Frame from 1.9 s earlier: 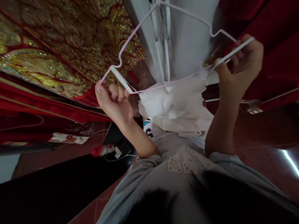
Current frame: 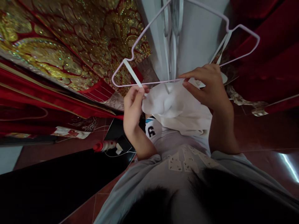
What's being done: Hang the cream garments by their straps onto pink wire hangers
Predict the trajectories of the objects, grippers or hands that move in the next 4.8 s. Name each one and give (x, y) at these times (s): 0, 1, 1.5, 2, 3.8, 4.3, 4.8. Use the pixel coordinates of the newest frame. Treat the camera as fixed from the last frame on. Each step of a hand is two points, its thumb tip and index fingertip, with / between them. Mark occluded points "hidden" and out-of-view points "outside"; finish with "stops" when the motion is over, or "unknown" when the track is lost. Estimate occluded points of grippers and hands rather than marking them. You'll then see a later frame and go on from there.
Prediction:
pink wire hanger: (178, 47) (172, 46) (168, 46) (174, 47) (175, 46) (176, 47) (178, 44)
cream garment with thin straps: (177, 107) (183, 107) (182, 107) (189, 102) (186, 102) (182, 107) (178, 107)
left hand: (144, 86)/(147, 89) (131, 74)/(136, 86) (128, 74)/(135, 87) (123, 74)/(134, 87) (135, 74)/(133, 79) (137, 77)/(132, 79) (138, 79)/(140, 82)
right hand: (181, 84)/(178, 82) (225, 66)/(228, 54) (214, 60)/(215, 37) (269, 57)/(298, 35) unknown

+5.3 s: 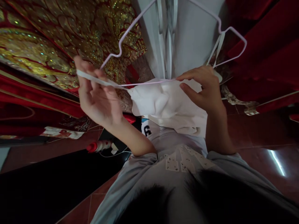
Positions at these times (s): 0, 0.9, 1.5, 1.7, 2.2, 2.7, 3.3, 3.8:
pink wire hanger: (170, 45) (161, 44) (159, 44) (159, 44) (161, 44) (167, 42) (177, 43) (175, 45)
cream garment with thin straps: (169, 105) (173, 105) (170, 107) (171, 107) (172, 104) (179, 106) (173, 104) (176, 104)
left hand: (83, 78)/(89, 62) (121, 73)/(128, 79) (117, 77)/(127, 79) (120, 68)/(127, 80) (120, 71)/(128, 80) (123, 69)/(129, 81) (101, 93)/(91, 84) (118, 64)/(114, 72)
right hand: (180, 86)/(175, 83) (202, 74)/(204, 66) (191, 78)/(195, 72) (205, 66)/(217, 50) (220, 46)/(229, 27) (249, 60)/(228, 65) (186, 76)/(186, 76) (194, 79)/(187, 71)

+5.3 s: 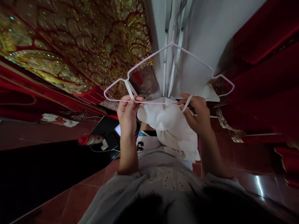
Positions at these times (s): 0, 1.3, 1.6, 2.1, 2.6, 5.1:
pink wire hanger: (170, 77) (169, 78) (168, 84) (172, 83) (169, 82) (165, 78)
cream garment with thin straps: (170, 124) (166, 126) (159, 131) (158, 124) (157, 121) (171, 122)
left hand: (134, 99)/(136, 100) (129, 101)/(134, 106) (132, 105)/(137, 109) (132, 110)/(140, 110) (85, 99)/(97, 89) (132, 94)/(140, 104)
right hand: (180, 107)/(177, 103) (202, 85)/(209, 80) (202, 96)/(212, 83) (167, 115)/(162, 115) (167, 115)/(162, 114) (258, 123)/(270, 105)

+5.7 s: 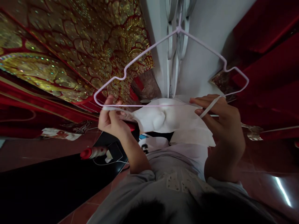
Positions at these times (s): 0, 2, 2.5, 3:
pink wire hanger: (175, 72) (192, 67) (192, 70) (183, 73)
cream garment with thin straps: (172, 121) (160, 131) (146, 179) (171, 149)
right hand: (193, 112)/(191, 101) (209, 98)/(206, 89) (211, 96)/(210, 85) (200, 102)/(194, 95)

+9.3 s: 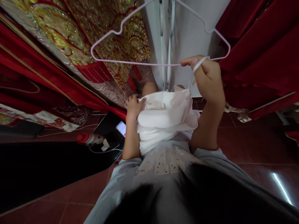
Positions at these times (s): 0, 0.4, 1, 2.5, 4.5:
pink wire hanger: (163, 35) (163, 38) (164, 41) (155, 40) hidden
cream garment with thin straps: (164, 117) (166, 120) (156, 114) (153, 110) hidden
right hand: (190, 62)/(178, 69) (188, 64)/(178, 69) (187, 66)/(177, 70) (211, 40)/(211, 45) unknown

